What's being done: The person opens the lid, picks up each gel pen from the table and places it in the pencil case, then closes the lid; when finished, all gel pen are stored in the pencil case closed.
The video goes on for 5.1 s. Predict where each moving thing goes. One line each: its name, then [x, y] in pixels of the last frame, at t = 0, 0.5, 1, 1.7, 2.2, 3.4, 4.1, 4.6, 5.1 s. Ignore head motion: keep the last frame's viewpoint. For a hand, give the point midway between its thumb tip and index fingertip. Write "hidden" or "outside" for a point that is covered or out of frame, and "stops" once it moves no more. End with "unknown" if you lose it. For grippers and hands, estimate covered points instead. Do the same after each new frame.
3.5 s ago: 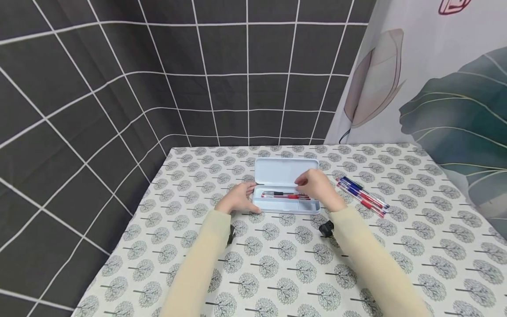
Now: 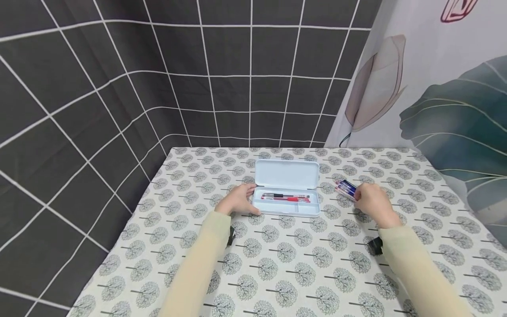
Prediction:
red gel pen: [353, 198] [348, 194] [337, 189] [315, 188] [301, 188] [281, 190] stops
right hand: [362, 204] [355, 200] [344, 194] [322, 191] [306, 191] [288, 189] [287, 191] [287, 188] [293, 188]

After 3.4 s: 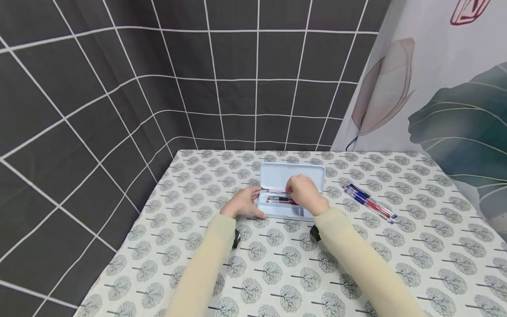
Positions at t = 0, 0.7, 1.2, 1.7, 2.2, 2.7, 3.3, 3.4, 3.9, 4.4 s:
right hand: [293, 192] [293, 194] [292, 191] [299, 191] [307, 188] [319, 189] [339, 194] [342, 195] [354, 200] [368, 204]

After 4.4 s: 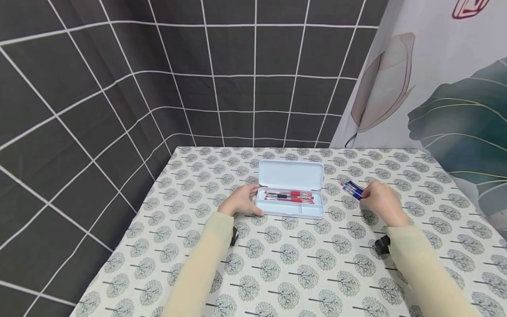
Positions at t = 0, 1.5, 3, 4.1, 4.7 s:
blue gel pen: [360, 198] [360, 199] [320, 193] [297, 194] [290, 196]
right hand: [366, 202] [366, 202] [325, 193] [304, 197] [296, 197]

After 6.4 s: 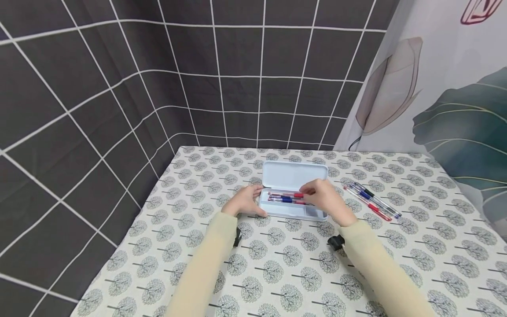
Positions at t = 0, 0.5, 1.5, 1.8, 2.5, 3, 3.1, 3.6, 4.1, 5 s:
red gel pen: [368, 203] [368, 203] hidden hidden [367, 202] [367, 203] [366, 203] [364, 206] [352, 199] [323, 193]
right hand: [306, 196] [319, 193] [348, 197] [353, 199] [372, 205] [376, 210] [375, 210] [370, 210] [359, 206] [333, 199]

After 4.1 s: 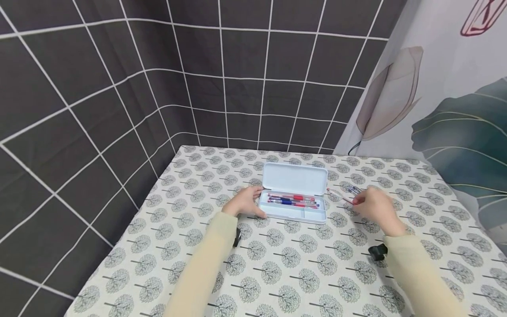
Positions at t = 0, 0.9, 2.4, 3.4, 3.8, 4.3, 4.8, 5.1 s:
red gel pen: [351, 203] [323, 196] [293, 196] stops
right hand: [358, 209] [332, 201] [303, 197] [305, 192] [315, 192] [328, 193] [341, 195] [352, 198]

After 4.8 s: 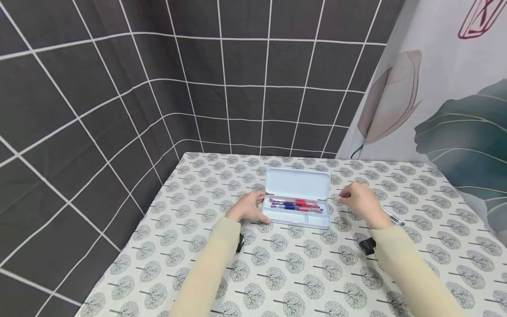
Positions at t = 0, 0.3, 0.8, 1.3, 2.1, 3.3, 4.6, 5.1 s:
blue gel pen: [373, 206] [373, 206] [373, 206] [375, 206] [374, 207] [323, 197] [293, 203] [293, 204]
right hand: [344, 199] [355, 202] [368, 207] [381, 210] [383, 212] [331, 200] [305, 204] [309, 200]

